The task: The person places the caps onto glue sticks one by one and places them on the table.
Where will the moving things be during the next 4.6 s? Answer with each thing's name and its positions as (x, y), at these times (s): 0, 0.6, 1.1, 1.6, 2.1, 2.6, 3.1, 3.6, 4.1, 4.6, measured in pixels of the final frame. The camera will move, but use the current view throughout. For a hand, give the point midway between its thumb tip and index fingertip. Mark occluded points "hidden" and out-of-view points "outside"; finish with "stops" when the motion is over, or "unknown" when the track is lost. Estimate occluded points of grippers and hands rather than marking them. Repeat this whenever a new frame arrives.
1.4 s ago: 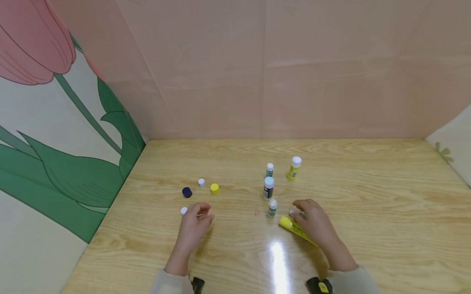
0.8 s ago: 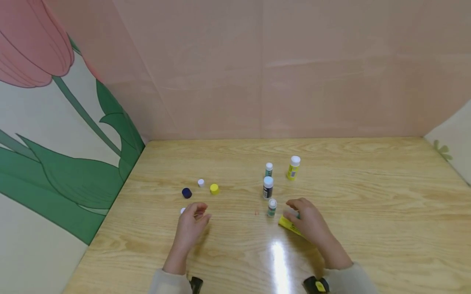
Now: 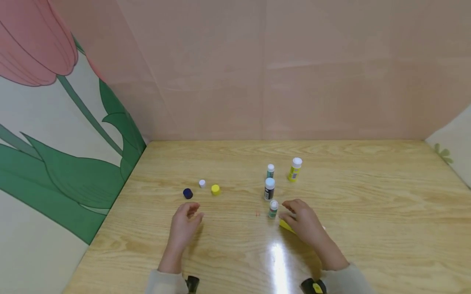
left hand: (213, 209) (209, 208) (206, 208) (203, 208) (200, 208) (200, 209) (200, 209) (201, 210) (203, 214) (203, 216)
right hand: (293, 210) (292, 210) (291, 210) (290, 210) (289, 211) (288, 211) (287, 211) (283, 211) stops

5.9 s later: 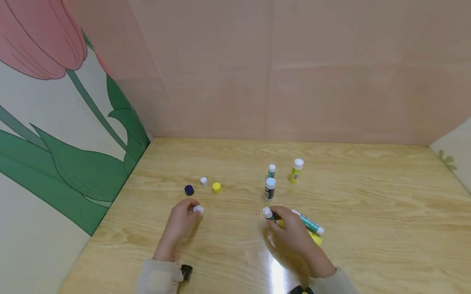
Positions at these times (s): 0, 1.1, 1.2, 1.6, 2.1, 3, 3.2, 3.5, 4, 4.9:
white glue stick cap: (199, 210) (210, 209) (211, 209) (212, 210) (214, 210) (220, 212) (221, 213) (222, 213) (225, 212) (232, 213)
left hand: (211, 207) (221, 207) (222, 208) (223, 208) (225, 208) (232, 210) (232, 211) (233, 211) (237, 210) (243, 212)

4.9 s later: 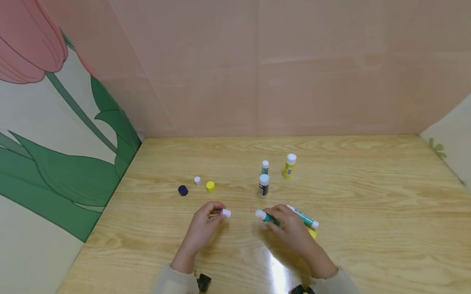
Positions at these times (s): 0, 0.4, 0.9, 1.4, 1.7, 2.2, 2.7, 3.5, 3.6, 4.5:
white glue stick cap: (226, 213) (228, 213) (229, 213) (231, 215) (233, 214) (237, 215) (241, 216) (245, 218) stops
left hand: (237, 211) (239, 212) (240, 212) (242, 213) (244, 213) (248, 213) (251, 213) (256, 216) stops

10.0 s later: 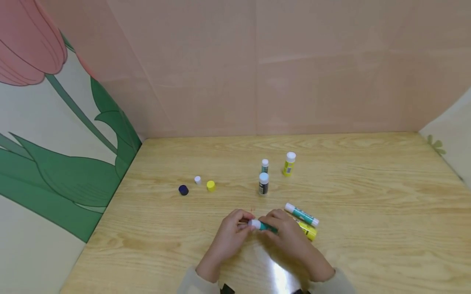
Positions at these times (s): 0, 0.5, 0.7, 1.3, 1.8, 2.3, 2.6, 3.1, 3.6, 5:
left hand: (267, 223) (267, 223) (266, 223) (264, 223) (264, 222) (263, 221) (261, 221) (256, 218) (251, 217) (242, 215)

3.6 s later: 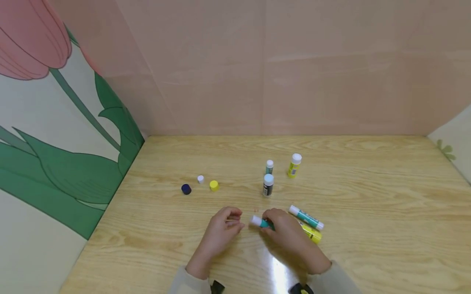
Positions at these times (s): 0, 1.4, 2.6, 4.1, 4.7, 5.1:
left hand: (255, 219) (246, 216) (237, 213) (229, 209) stops

